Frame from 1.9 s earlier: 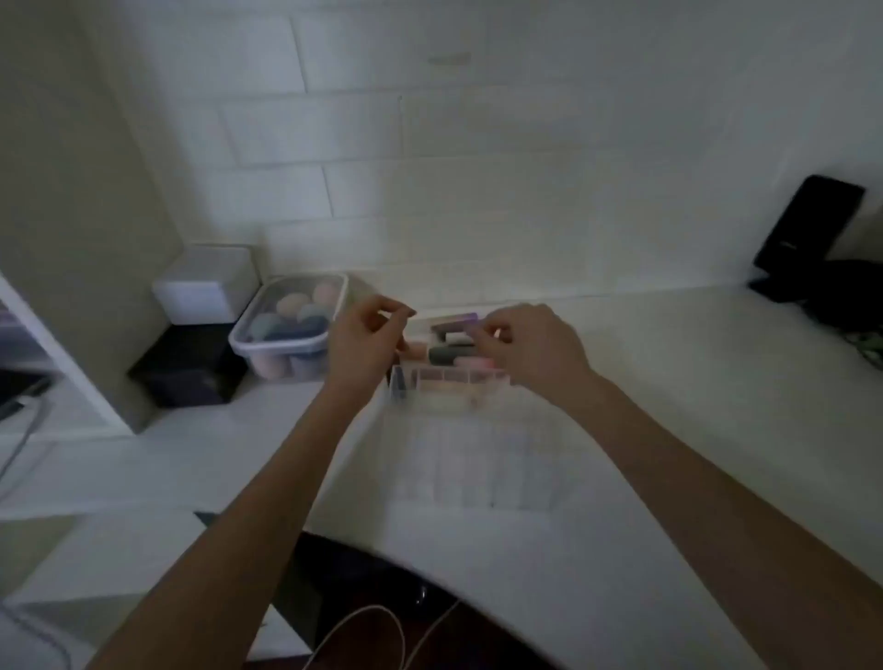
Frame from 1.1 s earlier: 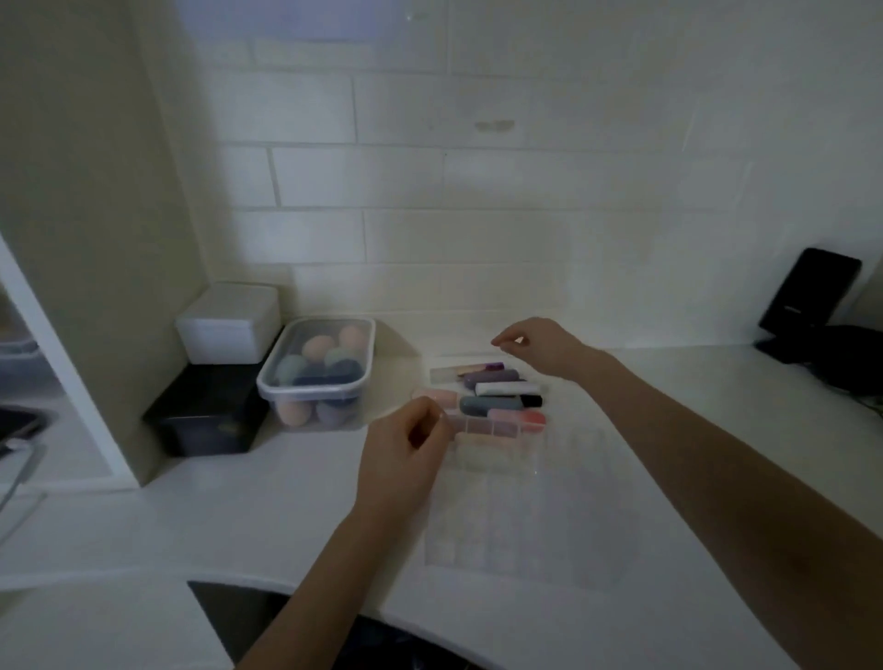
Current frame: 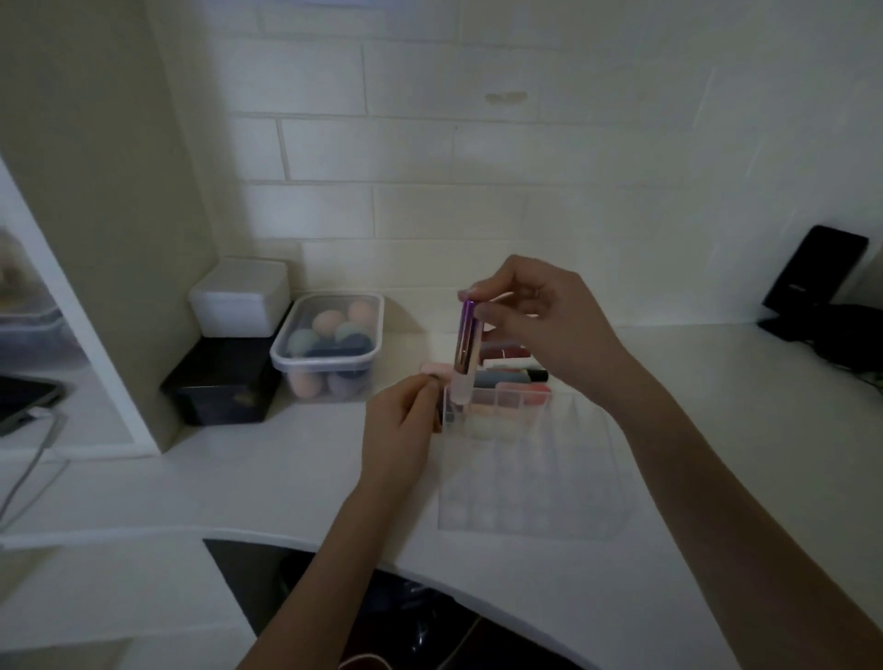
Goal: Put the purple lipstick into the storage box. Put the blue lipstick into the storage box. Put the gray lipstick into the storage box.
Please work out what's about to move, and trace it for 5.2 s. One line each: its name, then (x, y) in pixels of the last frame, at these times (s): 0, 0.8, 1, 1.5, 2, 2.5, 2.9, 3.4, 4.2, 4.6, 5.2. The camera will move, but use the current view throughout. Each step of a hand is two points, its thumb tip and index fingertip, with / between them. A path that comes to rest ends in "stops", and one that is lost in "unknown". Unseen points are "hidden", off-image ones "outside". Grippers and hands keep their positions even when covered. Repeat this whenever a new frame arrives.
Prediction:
metallic purple lipstick: (466, 351) (461, 371) stops
gray-blue lipstick: (502, 376) (502, 376) (502, 376) (496, 369) (506, 307) (497, 323) (494, 362) (481, 406) stops
pale peach lipstick: (436, 370) (436, 370) (436, 370) (436, 370) (436, 370) (436, 370) (436, 370) (436, 370) (438, 344) (438, 332) hidden
left hand: (432, 388)/(443, 421) (433, 385)/(437, 414) (434, 386)/(437, 413) (436, 385)/(439, 408) (471, 362)/(460, 322) (492, 371)/(468, 328) (409, 402)/(409, 378) (391, 402)/(411, 382) (444, 358)/(454, 352) (449, 322)/(448, 311) (468, 355)/(480, 336)
right hand: (476, 310)/(480, 309) (542, 354)/(530, 344) (532, 384)/(525, 370) (517, 379)/(514, 370) (525, 271)/(508, 272) (503, 293)/(484, 273) (499, 345)/(489, 322) (502, 360)/(484, 349) (572, 366)/(559, 356) (552, 331)/(540, 324) (511, 333)/(507, 329)

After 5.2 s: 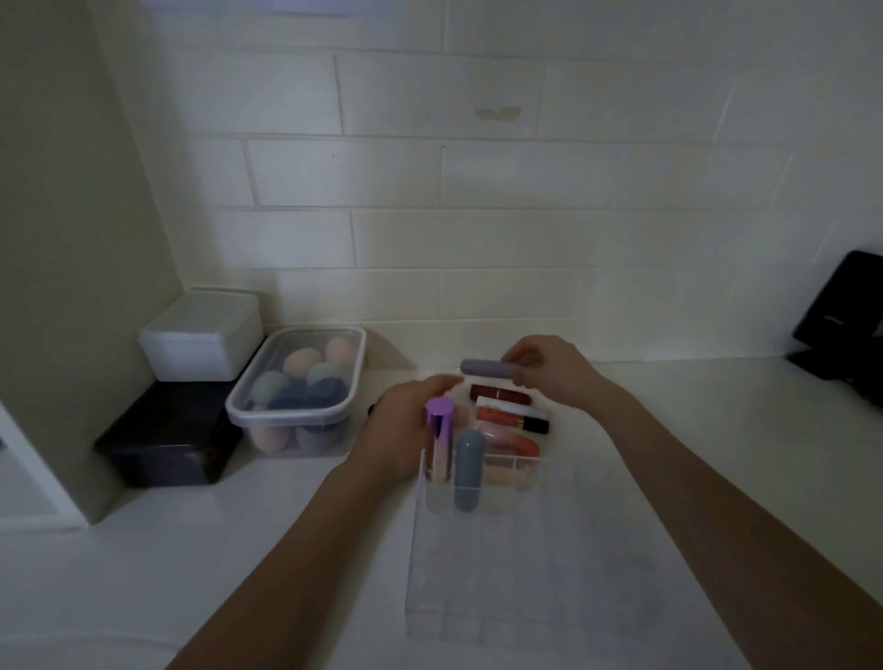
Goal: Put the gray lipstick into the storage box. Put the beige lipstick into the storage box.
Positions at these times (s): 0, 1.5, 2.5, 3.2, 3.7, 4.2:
gray-lavender lipstick: (491, 369) (509, 457) (499, 480) stops
left hand: (456, 402)/(471, 379) (415, 462)/(444, 454) (426, 430)/(443, 434) (428, 434)/(449, 423) (453, 450)/(454, 430) (419, 434)/(437, 418)
right hand: (507, 373)/(503, 367) (503, 448)/(510, 419) (534, 406)/(521, 401) unknown

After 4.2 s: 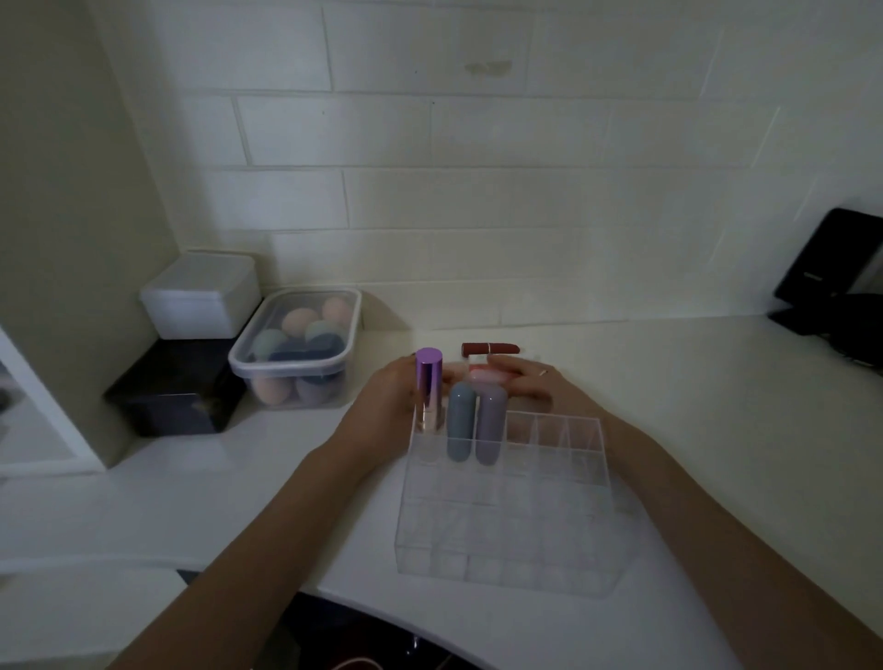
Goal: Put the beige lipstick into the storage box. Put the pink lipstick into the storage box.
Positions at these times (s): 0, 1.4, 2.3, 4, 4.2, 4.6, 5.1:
beige lipstick: hidden (535, 338) (531, 432) stops
mauve pink lipstick: hidden hidden hidden hidden (469, 385) (459, 385) (448, 384)
pale green lipstick: hidden hidden hidden (467, 414) (467, 414) (475, 380) (491, 403)
left hand: (414, 385)/(431, 371) (393, 393)/(413, 386) (414, 426)/(429, 410) unknown
right hand: (496, 436)/(480, 406) (551, 311)/(548, 273) (549, 390)/(541, 373) unknown

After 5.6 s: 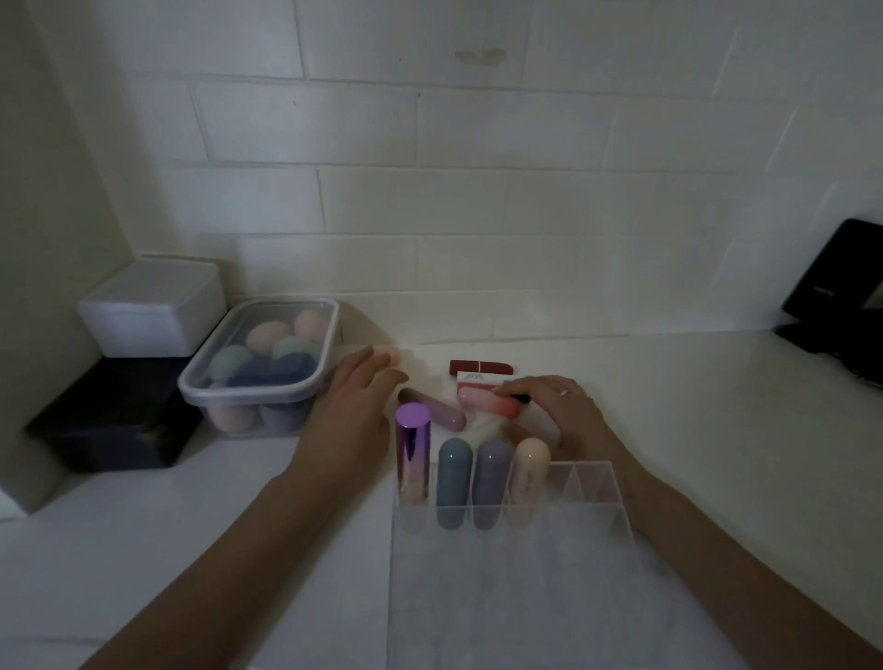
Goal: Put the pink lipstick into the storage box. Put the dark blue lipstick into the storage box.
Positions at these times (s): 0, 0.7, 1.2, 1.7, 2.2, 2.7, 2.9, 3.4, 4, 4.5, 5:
mauve pink lipstick: (433, 409) (437, 361) (476, 332) (489, 351) (581, 408) (568, 489) stops
dark blue lipstick: (344, 411) (344, 411) (344, 411) (344, 411) (344, 411) (344, 411) (387, 421) (379, 401) (499, 388) (604, 355) (633, 398)
left hand: (393, 415)/(407, 381) (424, 382)/(417, 359) (436, 345)/(445, 309) (464, 373)/(482, 347) (392, 389)/(414, 364) (417, 421)/(417, 391) (399, 424)/(411, 417) (396, 380)/(407, 360) (542, 350)/(521, 315) (567, 417)/(555, 346) (431, 395)/(468, 357)
right hand: (503, 423)/(494, 386) (541, 350)/(521, 340) (510, 331)/(501, 314) (518, 314)/(505, 296) (598, 365)/(582, 346) (569, 466)/(561, 444) (574, 441)/(564, 420) (590, 404)/(561, 407) (517, 326)/(511, 307) (614, 298)/(584, 271) (628, 365)/(630, 338)

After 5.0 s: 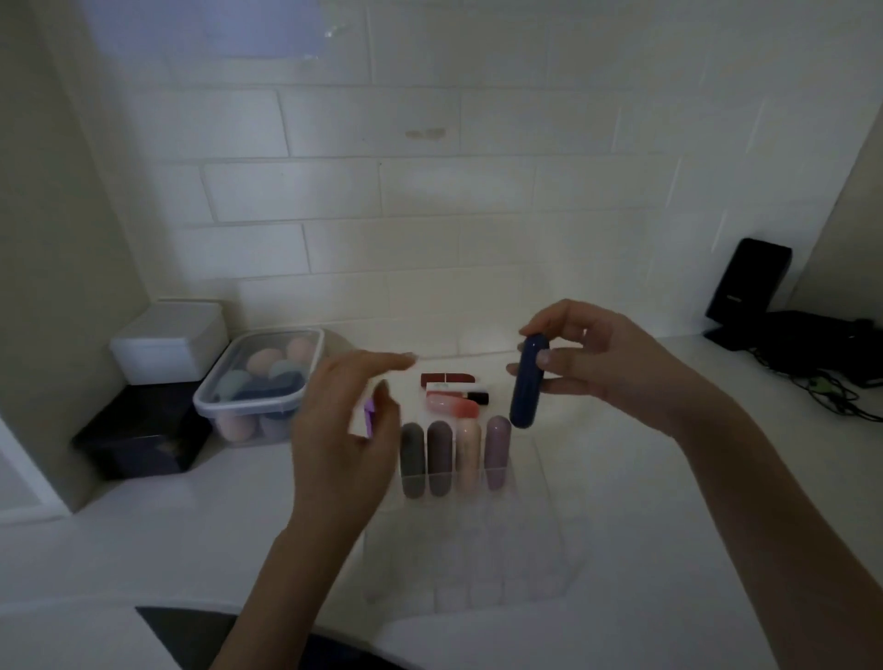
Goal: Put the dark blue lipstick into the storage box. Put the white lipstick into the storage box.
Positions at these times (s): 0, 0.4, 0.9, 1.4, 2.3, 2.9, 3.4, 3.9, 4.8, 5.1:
dark blue lipstick: (527, 380) (522, 450) (529, 462) stops
white lipstick: (455, 387) (455, 387) (455, 387) (455, 387) (455, 387) (449, 392) (452, 353) (405, 390) (367, 455) (367, 455)
left hand: (385, 386)/(408, 357) (368, 407)/(387, 393) (460, 407)/(448, 354) (453, 400)/(462, 367) (438, 381)/(457, 406) (394, 383)/(413, 372) (431, 417)/(427, 404) (382, 425)/(403, 431) (370, 428)/(389, 436) (413, 461)/(431, 432)
right hand: (532, 360)/(527, 339) (523, 446)/(514, 434) (455, 448)/(430, 434) (460, 443)/(449, 420) (486, 377)/(474, 367) (468, 397)/(463, 375) (479, 343)/(481, 327) (440, 337)/(428, 317) (450, 339)/(438, 323) (482, 371)/(476, 355)

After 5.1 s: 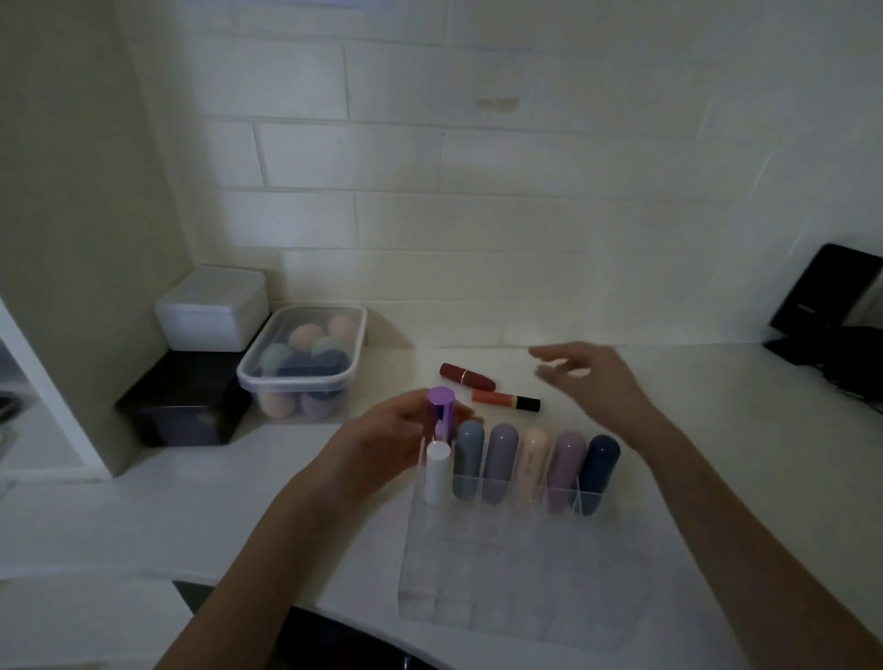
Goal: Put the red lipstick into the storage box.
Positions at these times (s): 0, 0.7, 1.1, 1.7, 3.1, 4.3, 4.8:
red lipstick with black cap: (505, 401) (503, 401) (510, 315) (493, 333) (465, 428) (462, 446) (462, 446)
clear compartment storage box: (516, 547) (513, 528) (508, 483) (508, 480) (505, 493) stops
left hand: (474, 460)/(488, 429) (456, 453)/(473, 444) (449, 425)/(465, 414) (441, 407)/(464, 408) (445, 406)/(469, 406) (446, 453)/(466, 402) (453, 451)/(483, 414)
right hand: (535, 366)/(529, 349) (502, 403)/(512, 375) (521, 326)/(527, 319) (498, 318)/(481, 319) (447, 432)/(471, 407) unknown

